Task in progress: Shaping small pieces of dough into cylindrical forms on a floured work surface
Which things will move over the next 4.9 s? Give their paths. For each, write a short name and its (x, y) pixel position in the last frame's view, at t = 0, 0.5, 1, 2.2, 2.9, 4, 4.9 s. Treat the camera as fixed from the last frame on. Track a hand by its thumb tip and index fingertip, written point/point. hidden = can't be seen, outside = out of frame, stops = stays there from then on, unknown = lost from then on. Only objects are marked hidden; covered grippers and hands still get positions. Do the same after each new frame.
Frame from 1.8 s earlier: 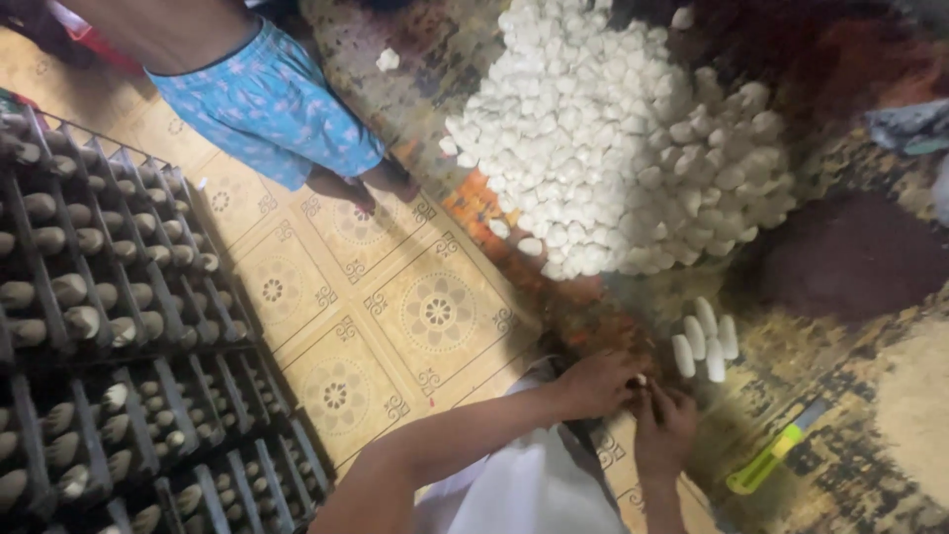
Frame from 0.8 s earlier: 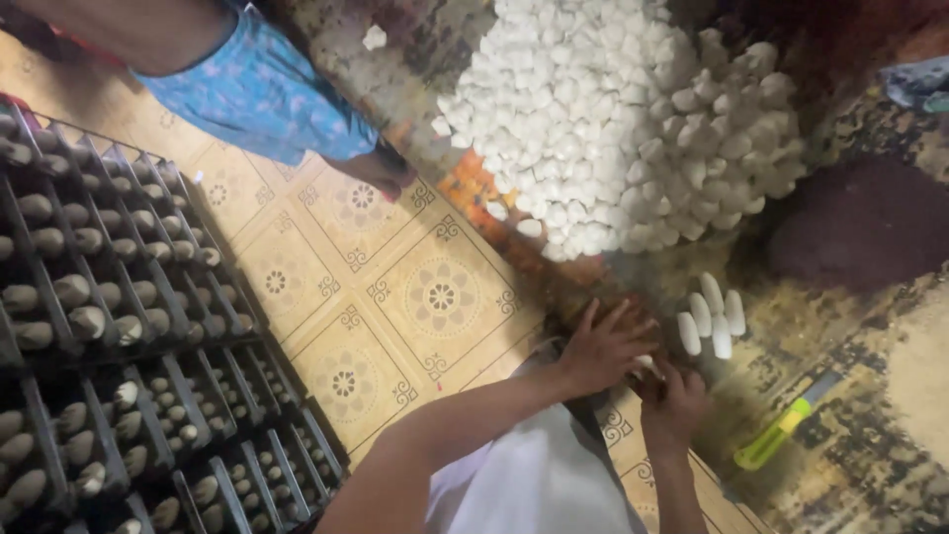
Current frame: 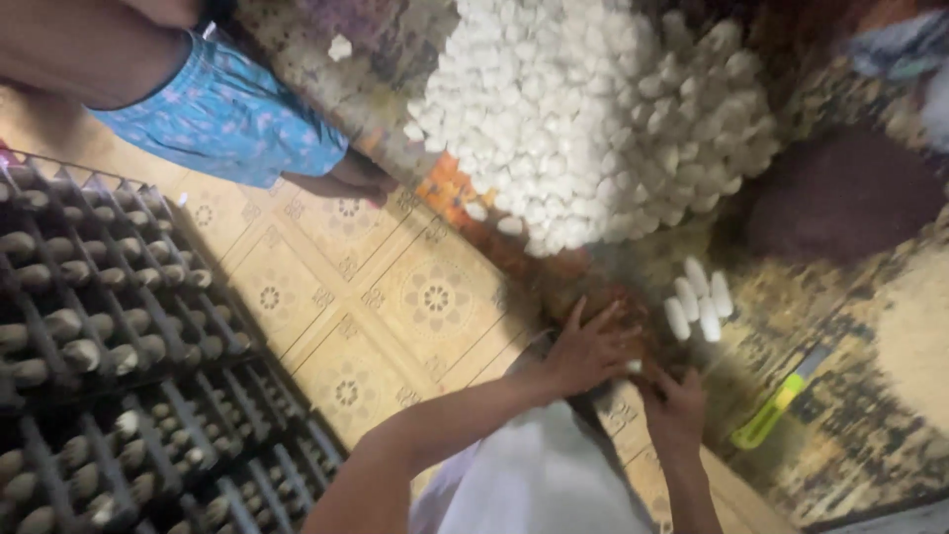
green utility knife: (776, 403) (776, 403) (776, 403) (713, 378) (693, 385) (702, 355) (668, 369)
small dough piece: (633, 366) (639, 362) (695, 347) hidden hidden hidden hidden
left hand: (631, 369)/(643, 354) (635, 364)/(648, 345) (667, 335)/(688, 321) (715, 319)/(742, 292) (712, 321)/(735, 296) (705, 311)/(731, 287) (690, 301)/(707, 278)
right hand: (635, 376)/(644, 361) (641, 375)/(654, 353) (694, 364)/(706, 365) (709, 392)/(715, 400) (691, 365)/(717, 326) (697, 331)/(722, 292) (667, 334)/(686, 306)

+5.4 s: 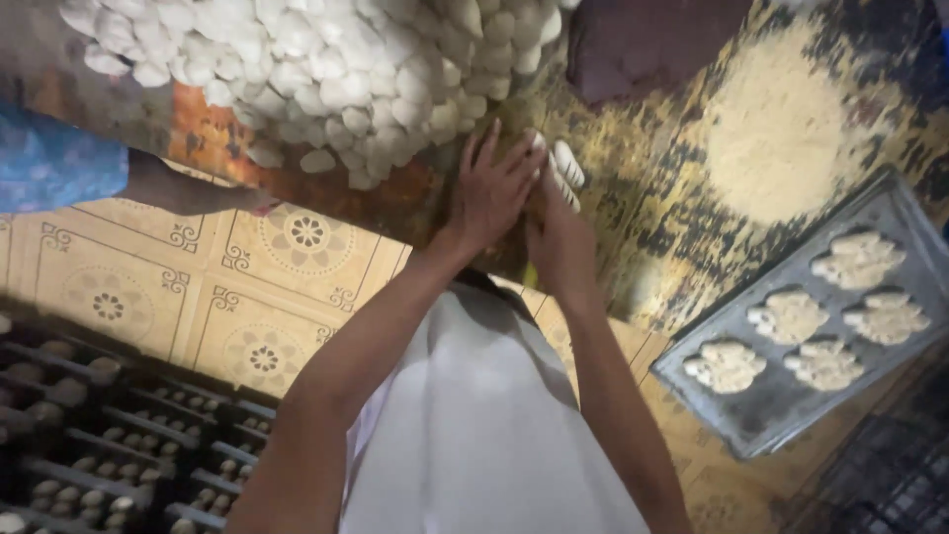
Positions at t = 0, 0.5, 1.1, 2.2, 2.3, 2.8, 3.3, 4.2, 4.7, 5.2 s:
green utility knife: (534, 245) (536, 265) (551, 299) hidden hidden (628, 247) stops
cluster of dough rolls: (550, 175) (550, 175) (550, 175) (657, 195) (680, 191) (772, 126) (735, 254) (730, 386) stops
metal baking tray with pastries: (808, 319) (808, 319) (808, 319) (808, 319) (808, 319) (808, 319) (808, 319) (789, 348) (816, 304) (664, 5)
left hand: (530, 177)/(545, 147) (531, 181)/(543, 149) (521, 183)/(529, 154) (672, 168)/(680, 165) (687, 159)/(699, 160) (773, 163)/(830, 145) (824, 259)/(773, 252) (720, 373)/(699, 338) (680, 329)/(659, 325) (437, 35)/(441, 64)
right hand: (522, 215)/(538, 164) (525, 241)/(542, 188) (547, 274)/(557, 255) (625, 235)/(682, 208) (649, 229)/(718, 211) (635, 336)/(654, 328) (777, 360)/(806, 348) unknown

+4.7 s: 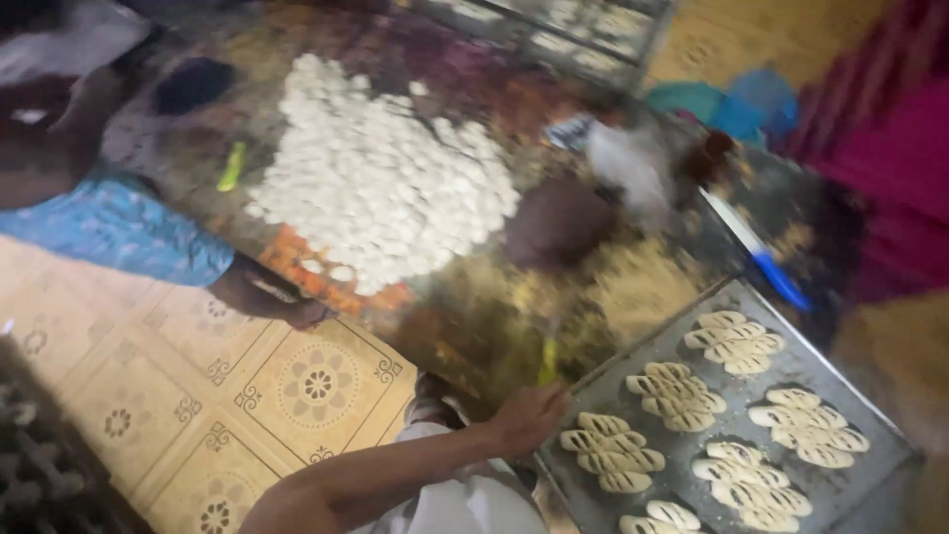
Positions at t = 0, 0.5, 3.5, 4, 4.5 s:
metal baking tray with pastries: (719, 438) (551, 194) hidden hidden hidden
left hand: (569, 400)/(560, 406) (423, 186)/(425, 203) (416, 109)/(416, 98) (416, 182)/(418, 183) (487, 255)/(483, 246)

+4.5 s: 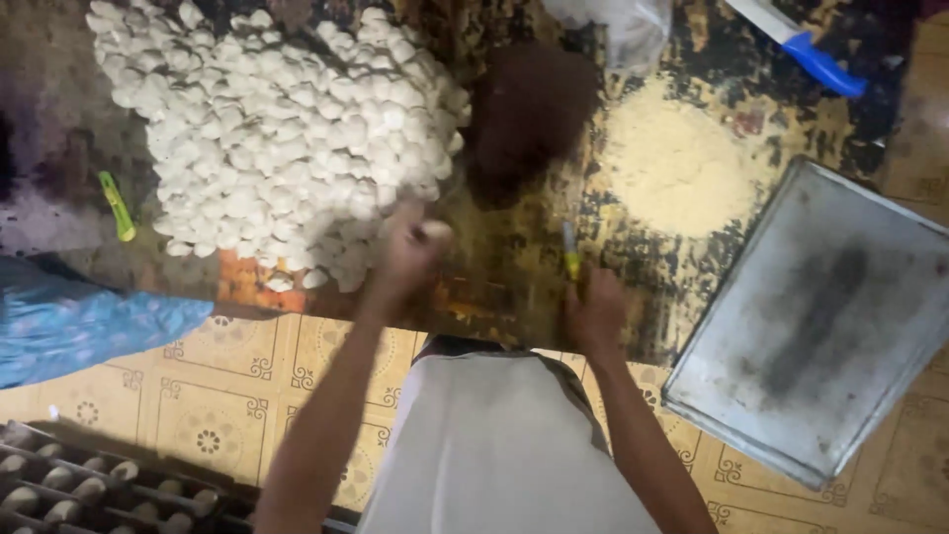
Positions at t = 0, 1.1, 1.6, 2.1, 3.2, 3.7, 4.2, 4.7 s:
small dough piece: (434, 231) (471, 282) (498, 285) (500, 285) (508, 292) (505, 290) (499, 297) (469, 241)
left hand: (449, 233)/(439, 222) (462, 288)/(468, 274) (500, 284)/(476, 305) (491, 289)/(488, 297) (497, 311)/(500, 282) (505, 301)/(502, 278) (498, 307)/(497, 291) (408, 169)/(416, 146)
right hand: (569, 287)/(584, 273) (519, 201)/(525, 198) (534, 278)/(538, 269) (526, 295)/(517, 283) (508, 304)/(512, 283) (501, 300)/(501, 286) (493, 310)/(492, 299) (473, 251)/(471, 246)

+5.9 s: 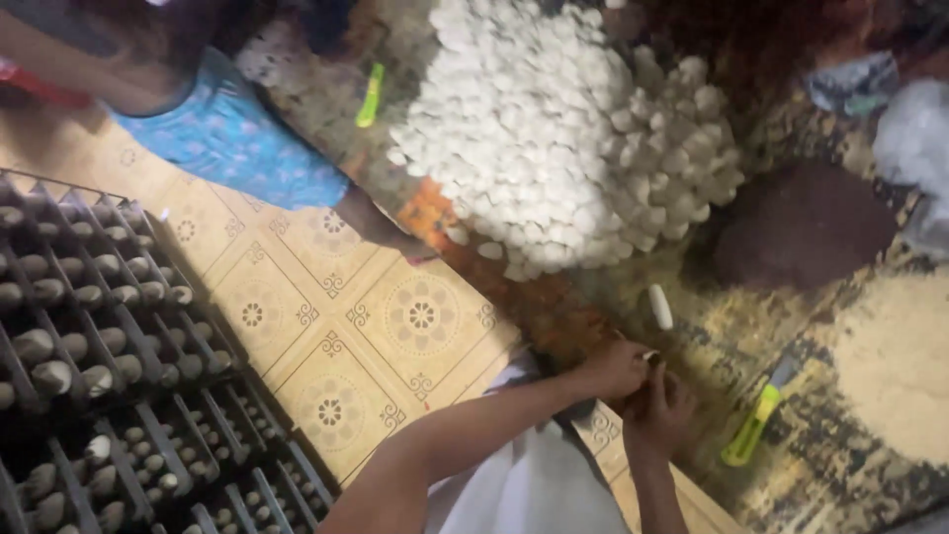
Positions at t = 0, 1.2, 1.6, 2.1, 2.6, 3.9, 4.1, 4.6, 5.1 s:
small dough piece: (651, 357) (643, 368) (646, 371) (641, 378) (637, 375) (678, 321) stops
small dough piece: hidden hidden hidden hidden hidden hidden (580, 194) (646, 376) (641, 369)
left hand: (649, 363)/(659, 361) (632, 377)/(641, 366) (636, 377)/(654, 360) (646, 385)/(652, 372) (640, 381)/(645, 367) (568, 197)/(568, 174) (588, 208)/(591, 181) (655, 373)/(649, 376) (638, 366)/(641, 369)
right hand: (647, 389)/(658, 360) (648, 378)/(651, 369) (648, 383)/(654, 364) (649, 393)/(656, 382) (642, 389)/(658, 373) (715, 288)/(727, 288) (739, 310)/(746, 309) (682, 402)/(685, 393) (632, 368)/(628, 370)

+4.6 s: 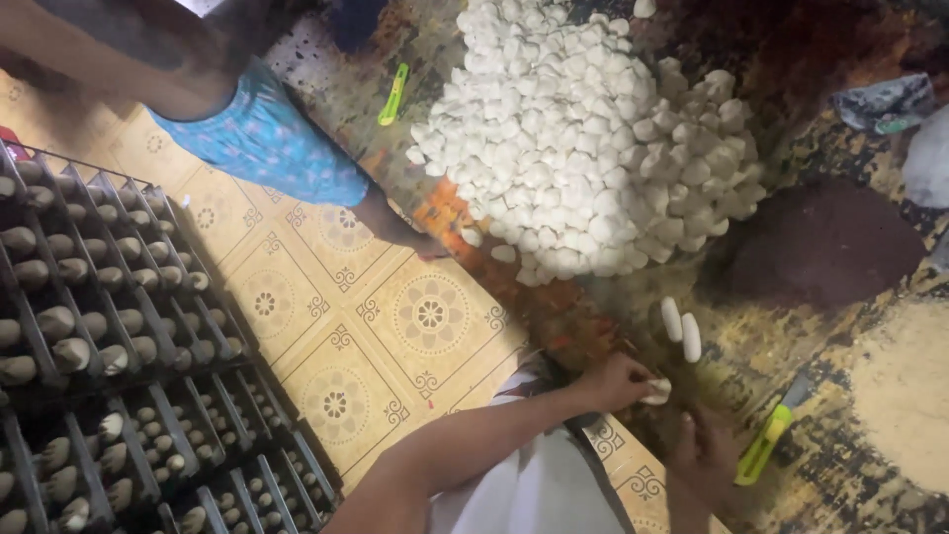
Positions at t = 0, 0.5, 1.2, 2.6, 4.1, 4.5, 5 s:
small dough piece: (655, 390) (651, 382) (642, 381) (643, 386) (660, 340) stops
small dough piece: hidden hidden hidden hidden (617, 324) (641, 369) (643, 373)
left hand: (664, 388)/(659, 391) (648, 379)/(650, 383) (632, 380)/(644, 372) (645, 395)/(655, 379) (622, 331)/(624, 323) (646, 366)/(644, 366) (644, 379)/(644, 370)
right hand: (690, 419)/(694, 410) (641, 381)/(637, 383) (641, 388)/(652, 399) (657, 400)/(656, 383) (771, 294)/(780, 294) (716, 365)/(721, 365) (644, 381)/(638, 395)

